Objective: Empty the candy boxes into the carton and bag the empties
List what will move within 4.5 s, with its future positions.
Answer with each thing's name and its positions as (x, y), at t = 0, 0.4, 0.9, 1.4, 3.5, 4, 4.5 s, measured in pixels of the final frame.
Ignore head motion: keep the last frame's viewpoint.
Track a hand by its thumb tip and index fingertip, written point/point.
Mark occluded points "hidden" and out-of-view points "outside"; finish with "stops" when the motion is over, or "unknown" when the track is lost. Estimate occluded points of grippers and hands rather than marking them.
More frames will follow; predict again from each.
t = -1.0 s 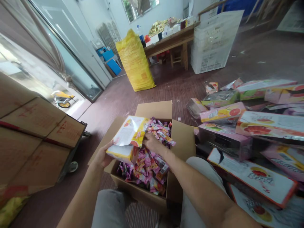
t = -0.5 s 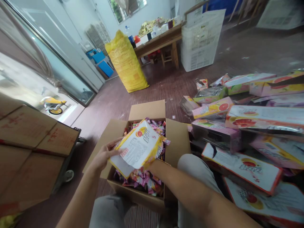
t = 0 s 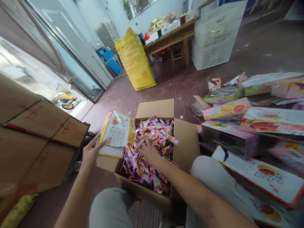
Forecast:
white and yellow candy box: (116, 134) (113, 146) (158, 132) (273, 145) hidden outside outside
brown cardboard carton of candy: (149, 158) (149, 158) (149, 158) (149, 158) (134, 153) stops
left hand: (108, 142)/(104, 134) (102, 148)/(111, 144) (136, 137)/(142, 134) (146, 152)/(138, 146) (111, 165)/(112, 161) unknown
right hand: (142, 156)/(138, 153) (142, 168)/(136, 165) unknown

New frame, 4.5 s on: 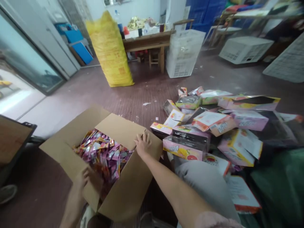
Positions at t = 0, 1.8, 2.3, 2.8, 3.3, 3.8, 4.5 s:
brown cardboard carton of candy: (107, 161) (97, 152) (99, 152) (113, 149) (111, 146) (115, 150) (116, 152)
left hand: (90, 166)/(87, 161) (102, 154)/(97, 152) (106, 155)/(100, 152) (109, 155)/(101, 150) (56, 153)/(54, 160) (84, 155)/(87, 154) (80, 165)/(72, 176)
right hand: (135, 140)/(137, 135) (135, 160)/(141, 148) (159, 141)/(159, 134) (127, 140)/(128, 132) (122, 146)/(125, 137) (122, 143)/(126, 135) (121, 141)/(124, 136)

